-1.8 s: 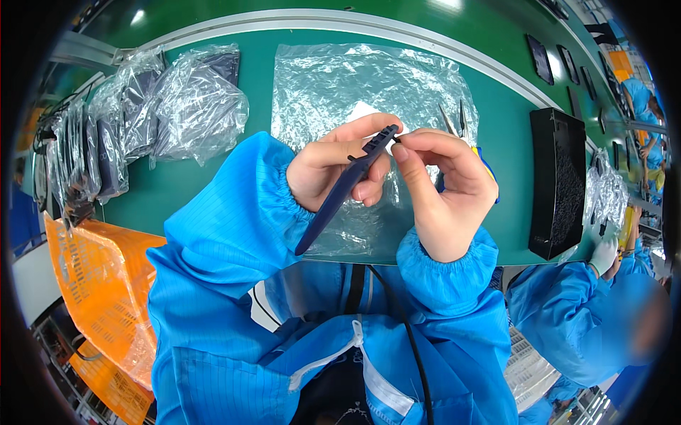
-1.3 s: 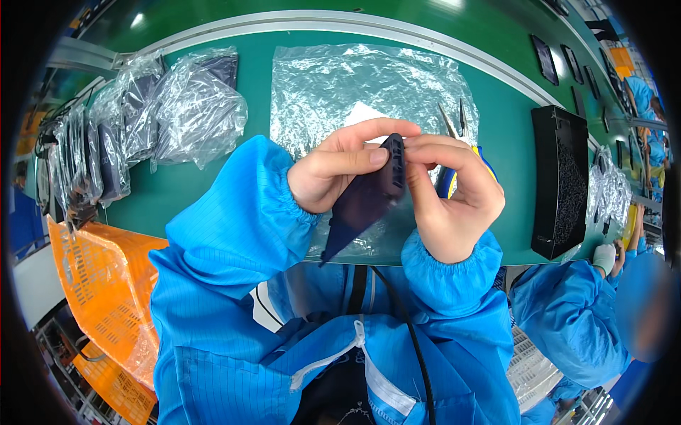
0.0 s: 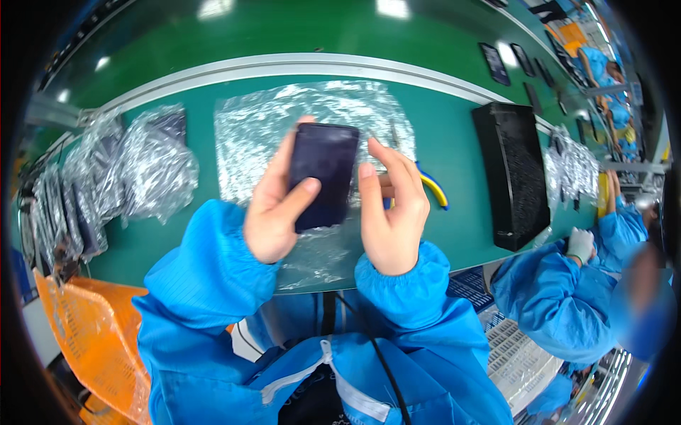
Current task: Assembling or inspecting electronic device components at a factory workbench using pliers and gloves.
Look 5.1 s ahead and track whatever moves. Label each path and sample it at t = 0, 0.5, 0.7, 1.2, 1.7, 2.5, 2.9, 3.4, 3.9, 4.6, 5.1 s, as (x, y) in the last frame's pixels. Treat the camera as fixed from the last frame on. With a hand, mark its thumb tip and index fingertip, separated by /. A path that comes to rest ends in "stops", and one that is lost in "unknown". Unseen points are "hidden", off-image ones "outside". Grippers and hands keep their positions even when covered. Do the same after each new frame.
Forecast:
dark navy plastic device cover: (323, 175) (320, 161) (318, 158) (328, 155) (317, 152) (305, 147) (307, 148) (313, 156) (313, 156) (308, 150) (289, 165)
blue and yellow needle-nose pliers: (411, 172) (414, 167) (425, 160) (336, 171) (318, 169) (319, 176) (322, 176) (323, 189) (315, 194) (285, 197) (256, 215)
left hand: (320, 183)/(308, 124) (319, 169)/(304, 110) (317, 161)/(299, 108) (298, 148)/(299, 109) (299, 152)/(286, 109) (279, 141)/(275, 98) (269, 140)/(283, 97) (270, 144)/(292, 100) (256, 141)/(293, 91) (240, 132)/(297, 82) (230, 136)/(278, 87)
right hand: (364, 169)/(376, 147) (407, 203)/(444, 170) (405, 210)/(441, 174) (322, 227)/(361, 181) (304, 223)/(344, 175) (321, 231)/(324, 193) (365, 200)/(306, 195) (347, 213)/(291, 214) (345, 219)/(308, 217) (315, 222)/(300, 230) (288, 239)/(276, 251)

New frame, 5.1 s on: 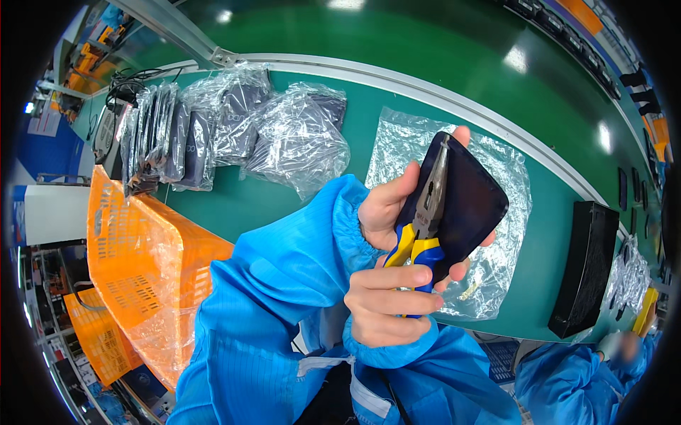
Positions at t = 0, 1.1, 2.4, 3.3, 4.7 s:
dark navy plastic device cover: (454, 205) (470, 186) (446, 166) (543, 202) (564, 100)
blue and yellow needle-nose pliers: (419, 236) (455, 228) (500, 224) stops
left hand: (413, 157)/(464, 135) (444, 162)/(476, 138) (413, 138)/(443, 117) (447, 178)/(446, 164) (463, 192)/(446, 200)
right hand: (431, 264)/(438, 275) (461, 252)/(463, 260) (469, 236)/(520, 200) (590, 237)/(551, 168) (559, 121)/(567, 100)

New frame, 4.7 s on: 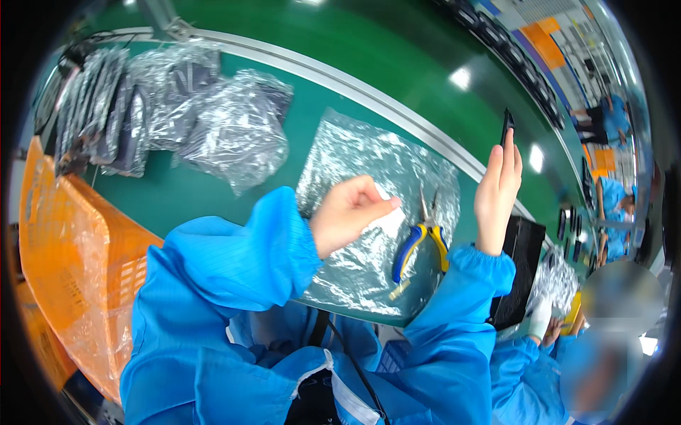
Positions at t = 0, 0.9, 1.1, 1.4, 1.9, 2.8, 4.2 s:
dark navy plastic device cover: (508, 130) (483, 111) (497, 132) (532, 196) stops
left hand: (397, 204)/(380, 210) (413, 203)/(394, 208) (408, 208)/(390, 211) (393, 195)/(371, 214) (234, 327)/(230, 321) (268, 353)/(274, 345) (337, 372)/(343, 372)
right hand: (499, 149)/(511, 131) (471, 108)/(487, 107) (482, 101)/(498, 94) (471, 165)/(466, 153) (431, 306)/(422, 293) (362, 385)/(358, 375) (366, 379)/(364, 383)

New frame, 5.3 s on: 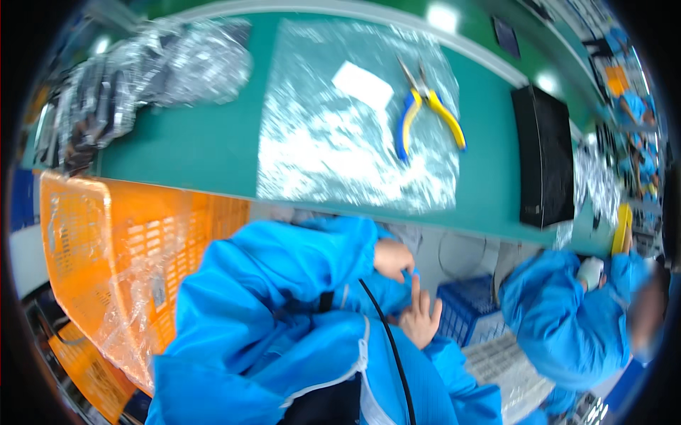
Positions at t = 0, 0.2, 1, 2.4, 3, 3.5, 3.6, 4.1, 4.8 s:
white glove with dark green cuff trim: hidden hidden (485, 254) (382, 118) (376, 139) (366, 130) (365, 125) (407, 118) (531, 93)
white glove with pale mint cuff: hidden hidden hidden (381, 106) (355, 131) (338, 134) (337, 128) (335, 121) (221, 97)
left hand: (397, 284)/(409, 275) (401, 270)/(401, 266) (395, 266)/(414, 280) (365, 137)/(345, 99) (311, 114)/(350, 111) (305, 107)/(352, 108) (294, 100)/(347, 100) (306, 92)/(322, 112) (196, 92)/(208, 106)
right hand: (396, 318)/(409, 316) (404, 314)/(412, 306) (519, 225)/(492, 228) (401, 131)/(412, 105) (392, 140)/(378, 133) (400, 134)/(402, 94) (408, 131)/(410, 93) (482, 114)/(486, 106) (592, 104)/(572, 74)

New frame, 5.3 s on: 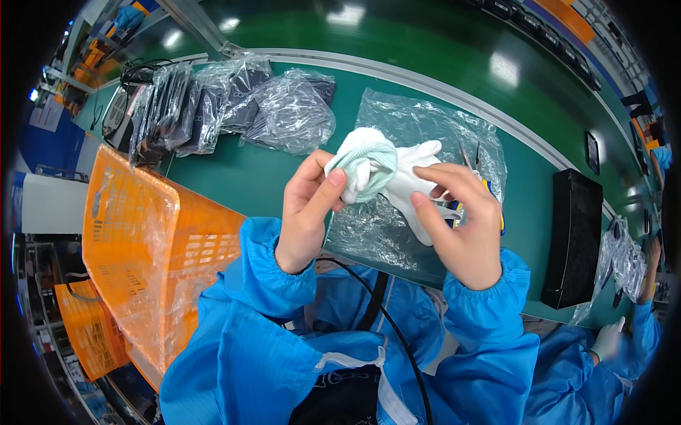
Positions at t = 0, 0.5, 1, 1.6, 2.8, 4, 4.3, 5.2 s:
white glove with pale mint cuff: (363, 166) (393, 198) (387, 205) (363, 166) (358, 157) (440, 285) (470, 338) (406, 359)
left hand: (340, 168)/(349, 178) (373, 215)/(390, 213) (356, 166)/(384, 166) (335, 176)/(362, 141) (346, 167)/(366, 133) (433, 288)/(436, 269) (429, 282)/(444, 256) (402, 234)/(404, 219)
right hand: (424, 194)/(431, 168) (415, 201)/(406, 188) (421, 221)/(397, 192) (393, 231)/(367, 211) (356, 256)/(372, 237) (455, 290)/(457, 258) (472, 346)/(483, 329) (404, 364)/(411, 355)

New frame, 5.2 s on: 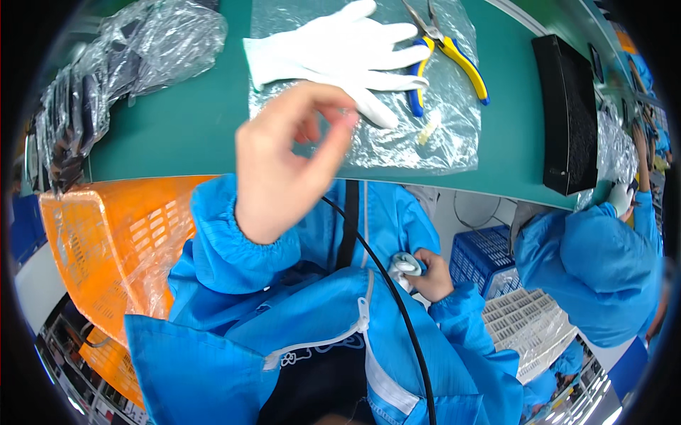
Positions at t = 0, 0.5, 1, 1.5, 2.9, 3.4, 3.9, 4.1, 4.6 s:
white glove with dark green cuff trim: (335, 55) (348, 55) (350, 55) (342, 62) (439, 67) (423, 54) (367, 55) (347, 53) (349, 37)
white glove with pale mint cuff: (404, 270) (417, 282) (412, 272) (399, 269) hidden hidden hidden hidden hidden
left hand: (343, 123)/(338, 101) (273, 67)/(255, 70) (277, 60)/(267, 54) (256, 67)/(251, 51) (374, 125)/(370, 108) (344, 103)/(358, 82) (309, 77)/(347, 60) (281, 51)/(335, 32) (303, 70)/(350, 27)
right hand: (404, 276)/(408, 264) (417, 291)/(416, 279) (414, 272)/(419, 259) (400, 271)/(409, 254) (415, 165)/(435, 153) (382, 98)/(388, 76) (365, 131)/(353, 106) (370, 137)/(356, 108) (355, 146)/(355, 129)

